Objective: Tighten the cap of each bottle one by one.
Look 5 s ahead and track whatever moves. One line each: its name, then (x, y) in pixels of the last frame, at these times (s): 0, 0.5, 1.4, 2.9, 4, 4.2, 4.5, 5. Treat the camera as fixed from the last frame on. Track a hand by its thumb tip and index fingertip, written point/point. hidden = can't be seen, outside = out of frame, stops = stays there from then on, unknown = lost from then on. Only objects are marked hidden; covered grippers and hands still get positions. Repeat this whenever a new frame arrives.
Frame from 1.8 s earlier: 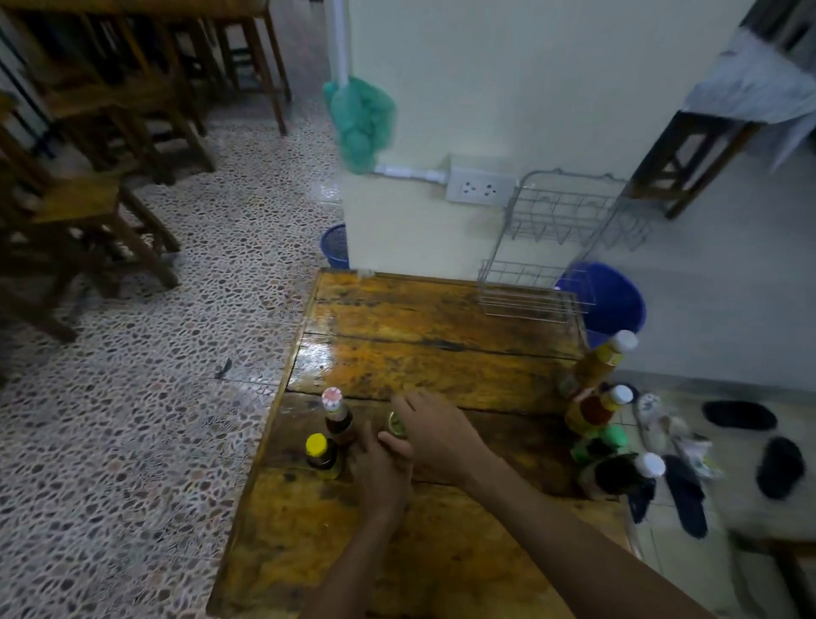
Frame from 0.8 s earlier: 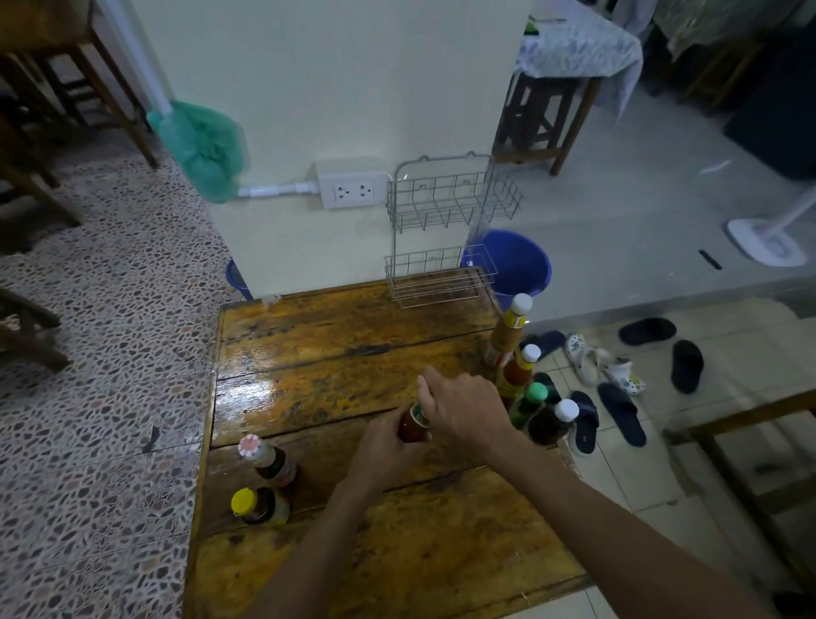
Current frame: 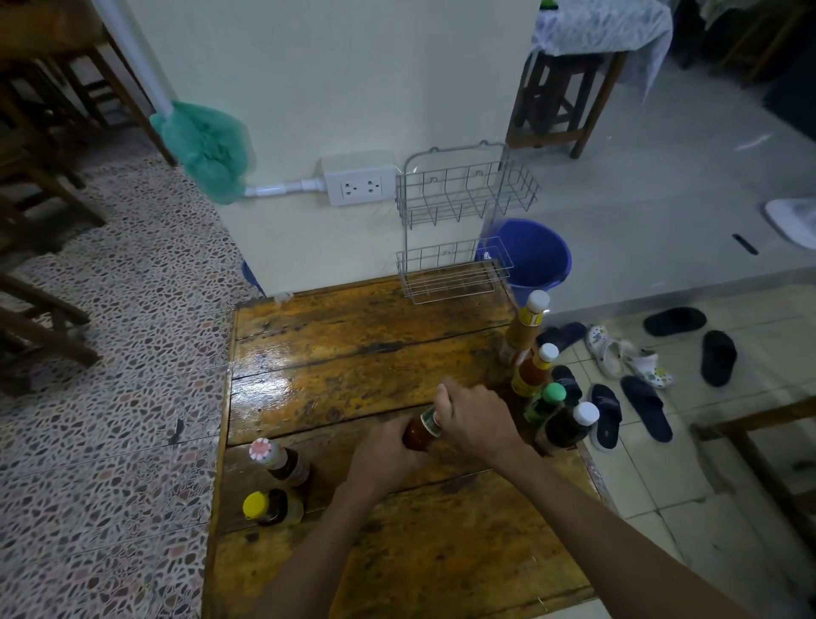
red ketchup bottle with gold cap: (422, 429) (451, 377) (492, 340) stops
small dark bottle with red-and-white cap: (282, 463) (282, 463) (282, 463) (294, 458) (428, 447) (433, 450) (445, 454) (482, 408)
left hand: (430, 455)/(426, 438) (453, 358)/(456, 364) (507, 332)/(509, 326) (359, 469)/(336, 451) (437, 453)/(431, 454) (444, 459)/(446, 450) (461, 473)/(467, 450) (486, 411)/(501, 405)
right hand: (441, 387)/(446, 398) (449, 368)/(463, 338) (506, 349)/(517, 318) (284, 447)/(278, 430) (457, 448)/(461, 438) (445, 426)/(456, 427) (457, 420)/(466, 426) (479, 402)/(491, 388)

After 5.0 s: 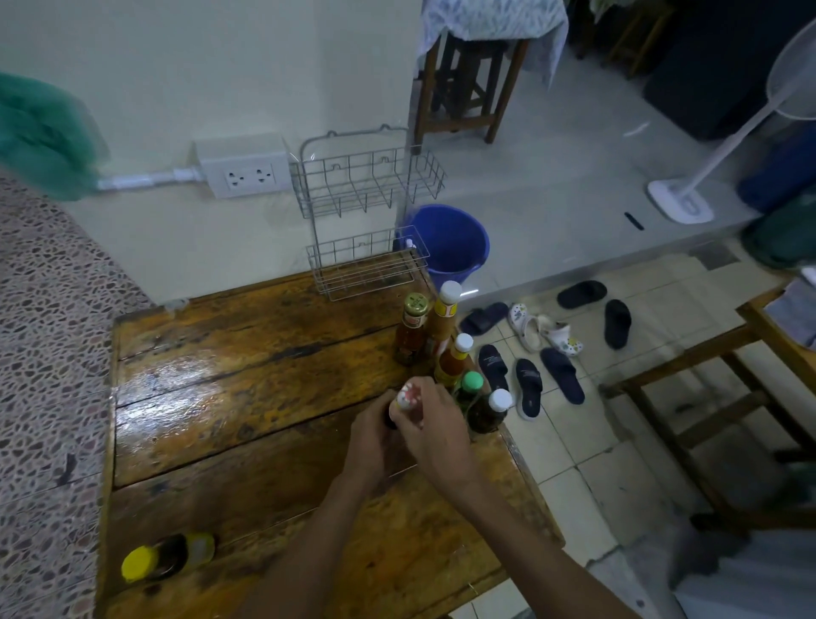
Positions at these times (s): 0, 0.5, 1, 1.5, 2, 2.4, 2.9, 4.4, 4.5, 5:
small dark bottle with red-and-white cap: (402, 407) (420, 364) (417, 367) stops
small dark bottle with yellow cap: (168, 556) (168, 556) (168, 556) (168, 556) (168, 556) (167, 567) (213, 512) (274, 486) (287, 486) (363, 453)
left hand: (406, 410)/(420, 403) (426, 389)/(417, 364) (420, 392)/(412, 370) (419, 401)/(406, 373) (291, 530)/(276, 528) (203, 565)/(173, 579) (243, 518)/(232, 517) (288, 500)/(263, 489) (297, 501)/(273, 493) (378, 457)/(378, 450)
right hand: (395, 404)/(407, 387) (423, 354)/(429, 337) (417, 355)/(425, 341) (418, 354)/(429, 325) (199, 506)/(201, 458) (119, 601)/(115, 556) (154, 505)/(193, 476) (290, 445)/(297, 451) (308, 450)/(307, 438) (351, 464)/(377, 444)

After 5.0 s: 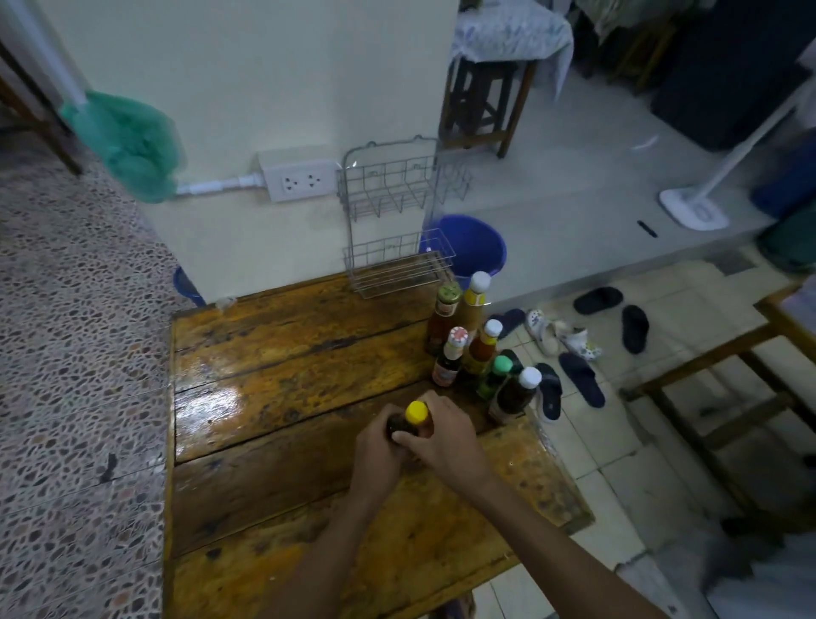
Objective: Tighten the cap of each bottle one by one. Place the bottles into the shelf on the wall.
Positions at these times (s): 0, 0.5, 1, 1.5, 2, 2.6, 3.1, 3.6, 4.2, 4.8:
red ketchup bottle with gold cap: (441, 319) (441, 319) (441, 319) (441, 319) (441, 319) (441, 319) (442, 315) (426, 273) (358, 120) (348, 146)
small dark bottle with yellow cap: (405, 424) (469, 397) (464, 395) stops
left hand: (419, 428)/(420, 420) (460, 399)/(474, 387) (467, 411)/(467, 382) (462, 406)/(462, 376) (473, 403)/(469, 384) (446, 410)/(431, 372) (455, 310)/(441, 285) (440, 239)/(427, 225) (374, 79)/(357, 63) (360, 108)/(343, 93)
right hand: (397, 430)/(419, 413) (474, 400)/(478, 380) (470, 410)/(482, 370) (464, 423)/(485, 377) (467, 426)/(486, 379) (494, 394)/(499, 362) (472, 293)/(467, 293) (447, 281)/(445, 270) (360, 148)/(373, 119) (351, 172)/(361, 146)

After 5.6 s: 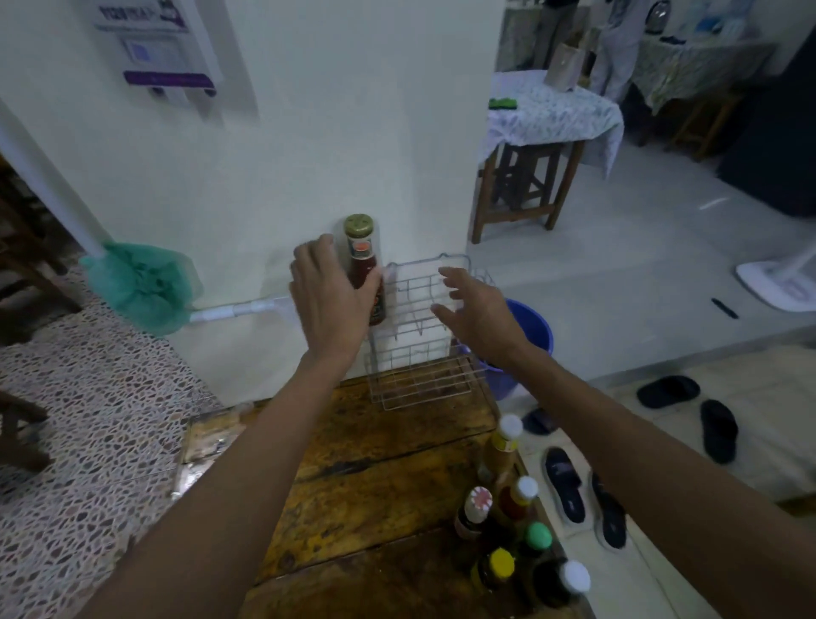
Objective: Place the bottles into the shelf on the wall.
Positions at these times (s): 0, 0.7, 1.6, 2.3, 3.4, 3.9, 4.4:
tall tan sauce bottle with white cap: (498, 451) (512, 418) (406, 241) (400, 261) stops
left hand: (388, 278)/(349, 255) (535, 401)/(523, 387) (432, 169)/(391, 172) (408, 211)/(391, 206) (404, 227)/(393, 187) (406, 251)/(376, 210) (490, 521)/(464, 476)
right hand: (443, 311)/(450, 274) (517, 441)/(513, 409) (402, 278)/(411, 246) (400, 295)/(405, 265) (403, 296)/(410, 261) (441, 314)/(454, 270) (486, 486)/(477, 463)

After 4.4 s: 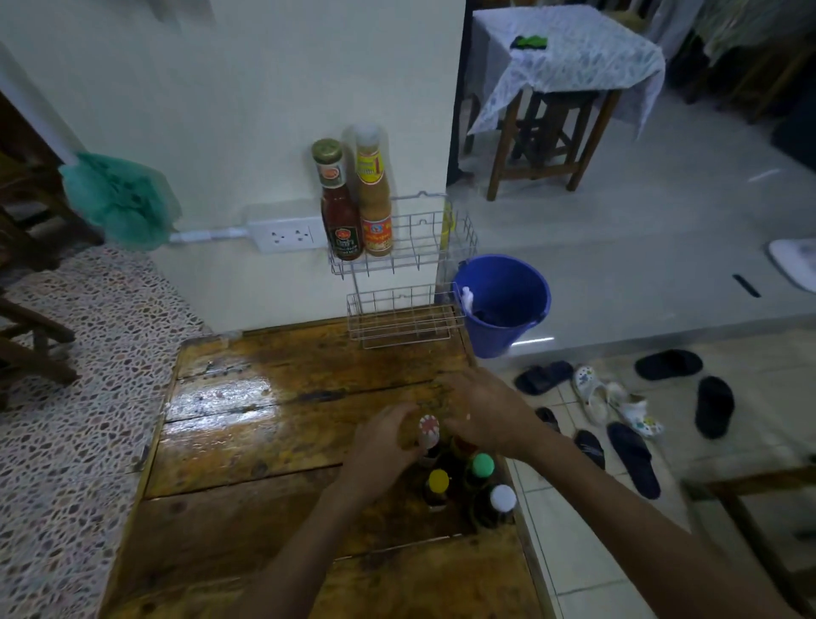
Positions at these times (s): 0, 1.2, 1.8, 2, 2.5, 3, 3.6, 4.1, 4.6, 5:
small dark bottle with red-and-white cap: (430, 440) (352, 305) (360, 304) (363, 300) (360, 300) (356, 290) stops
small orange chili sauce bottle with white cap: (468, 439) (468, 439) (468, 439) (468, 439) (468, 439) (468, 439) (462, 408) (419, 340) (400, 313) (389, 298)
left hand: (433, 445)/(418, 405) (362, 313)/(346, 290) (358, 281)/(353, 275) (360, 278)/(354, 271) (359, 281)/(349, 270) (416, 379)/(413, 363) (462, 382)/(471, 366) (422, 298)/(420, 284) (403, 284)/(391, 269) (391, 308)/(378, 271)
right hand: (431, 412)/(427, 392) (359, 323)/(359, 298) (365, 315)/(366, 293) (370, 311)/(369, 291) (367, 308)/(371, 289) (461, 341)/(453, 325) (485, 421)/(464, 392) (413, 379)/(421, 342) (394, 337)/(397, 310) (386, 317)/(394, 293)

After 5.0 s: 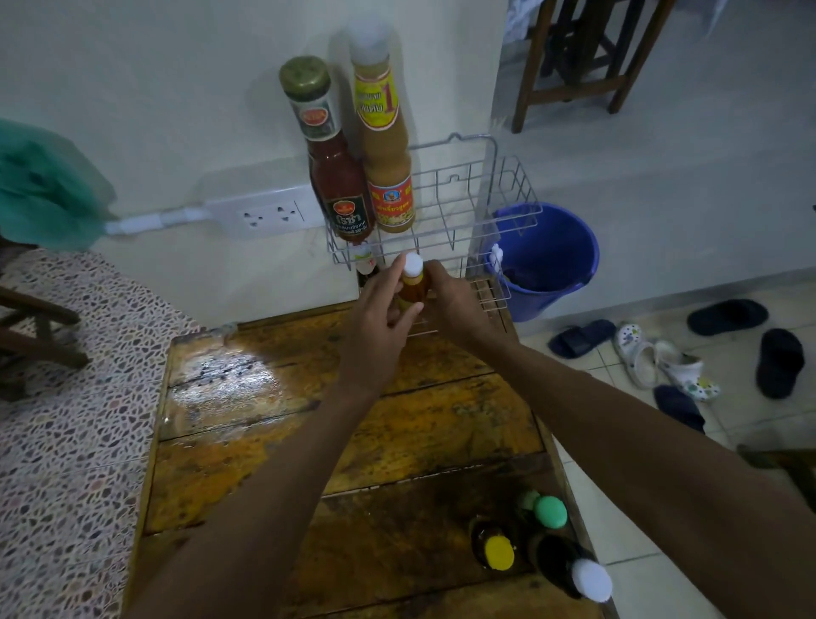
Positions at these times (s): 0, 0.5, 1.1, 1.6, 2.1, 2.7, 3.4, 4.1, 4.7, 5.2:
small dark bottle with yellow cap: (492, 545) (492, 545) (492, 545) (492, 545) (483, 539) (441, 419) (433, 291) (426, 266) stops
small orange chili sauce bottle with white cap: (413, 286) (401, 273) (400, 271) (396, 261) stops
left hand: (417, 306)/(396, 256) (399, 291)/(384, 244) (392, 294)/(382, 245) (414, 399)/(414, 360) (504, 564)/(500, 525) (459, 414)/(437, 381) (448, 302)/(433, 283) (425, 264)/(418, 251) (426, 265)/(415, 259) (426, 277)/(411, 258)
right hand: (409, 309)/(417, 276) (397, 300)/(406, 268) (399, 299)/(410, 263) (448, 326)/(452, 293) (515, 483)/(474, 469) (428, 480)/(456, 428) (450, 302)/(444, 274) (441, 284)/(439, 266) (436, 281)/(439, 268) (441, 284)/(445, 257)

